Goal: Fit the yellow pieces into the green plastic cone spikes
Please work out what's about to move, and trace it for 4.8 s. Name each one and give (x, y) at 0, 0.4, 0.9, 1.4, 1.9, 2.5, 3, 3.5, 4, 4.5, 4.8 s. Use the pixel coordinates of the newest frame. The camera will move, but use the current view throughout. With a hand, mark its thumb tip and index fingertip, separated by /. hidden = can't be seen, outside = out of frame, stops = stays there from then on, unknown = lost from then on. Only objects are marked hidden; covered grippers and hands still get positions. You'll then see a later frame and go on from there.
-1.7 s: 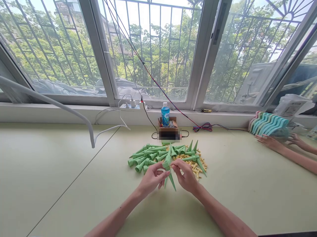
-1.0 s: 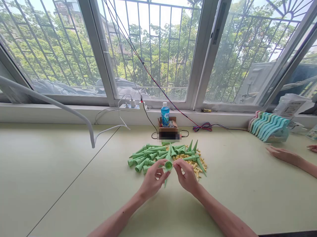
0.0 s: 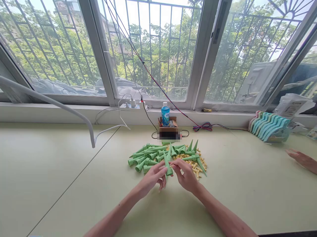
left hand: (169, 167)/(173, 165) (170, 171)/(174, 166) (165, 161)/(165, 167) (166, 163)/(167, 169) (170, 169)/(168, 164) (169, 173)/(167, 161) (164, 161)/(168, 182) (164, 162)/(175, 179) (173, 174)/(174, 168) (166, 163)/(169, 167) (166, 163)/(171, 185)

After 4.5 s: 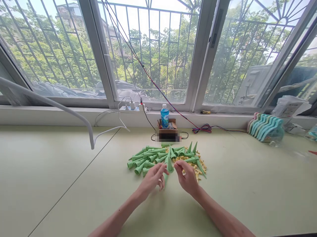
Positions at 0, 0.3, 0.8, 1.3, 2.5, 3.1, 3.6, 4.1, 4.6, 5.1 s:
green plastic cone spike: (170, 167) (167, 172) (168, 173) (168, 173) (167, 169) (168, 169) (168, 170) (168, 169) (167, 173) (167, 170)
left hand: (166, 165)/(168, 170) (165, 166)/(170, 187) (169, 170)/(166, 178) (171, 174)/(168, 166) (164, 163)/(174, 184) (172, 176)/(172, 175) (171, 175)/(172, 170) (165, 166)/(169, 188) (168, 167)/(168, 179) (171, 175)/(171, 172)

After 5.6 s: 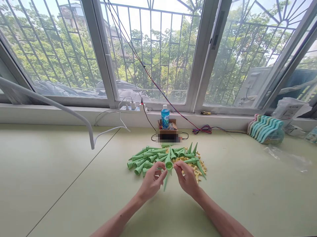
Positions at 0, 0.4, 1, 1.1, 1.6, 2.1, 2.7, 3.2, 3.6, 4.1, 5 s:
green plastic cone spike: (169, 167) (166, 171) (167, 171) (167, 171) (167, 170) (168, 171) (167, 175) (167, 171) (169, 166) (166, 172) (167, 171)
left hand: (169, 170)/(168, 171) (163, 164)/(172, 190) (172, 175)/(174, 175) (172, 177)/(174, 172) (170, 174)/(171, 171) (166, 165)/(168, 188) (170, 172)/(163, 177) (171, 175)/(172, 170) (164, 164)/(168, 178) (165, 165)/(172, 181) (171, 175)/(172, 172)

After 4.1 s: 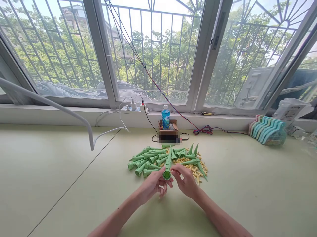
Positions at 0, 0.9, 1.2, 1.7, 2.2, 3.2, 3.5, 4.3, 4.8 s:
green plastic cone spike: (167, 173) (168, 172) (170, 167) (169, 174) (169, 176) (167, 173) (168, 175) (168, 172) (169, 169)
left hand: (166, 166)/(173, 182) (172, 177)/(173, 173) (166, 167)/(168, 168) (168, 169)/(170, 184) (174, 180)/(169, 171) (164, 166)/(173, 192) (166, 167)/(175, 182) (171, 176)/(173, 174) (165, 165)/(169, 182)

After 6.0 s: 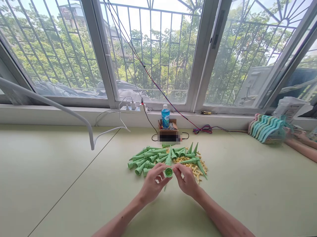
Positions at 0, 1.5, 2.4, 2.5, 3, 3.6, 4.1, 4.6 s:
left hand: (173, 176)/(174, 171) (172, 173)/(173, 180) (170, 176)/(175, 171) (170, 175)/(173, 170) (167, 165)/(169, 176) (169, 169)/(170, 178) (170, 171)/(165, 178) (172, 176)/(168, 177)

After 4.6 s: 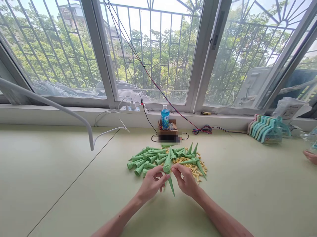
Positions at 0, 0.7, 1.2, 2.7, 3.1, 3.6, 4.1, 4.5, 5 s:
green plastic cone spike: (168, 175) (169, 171) (168, 169) (168, 173) (170, 168) (168, 175) (168, 175) (168, 174) (170, 169)
left hand: (172, 176)/(168, 178) (171, 176)/(172, 171) (166, 165)/(173, 181) (168, 175)/(172, 171) (166, 165)/(167, 168) (170, 172)/(168, 176) (171, 176)/(169, 167) (170, 176)/(169, 166) (170, 173)/(168, 165)

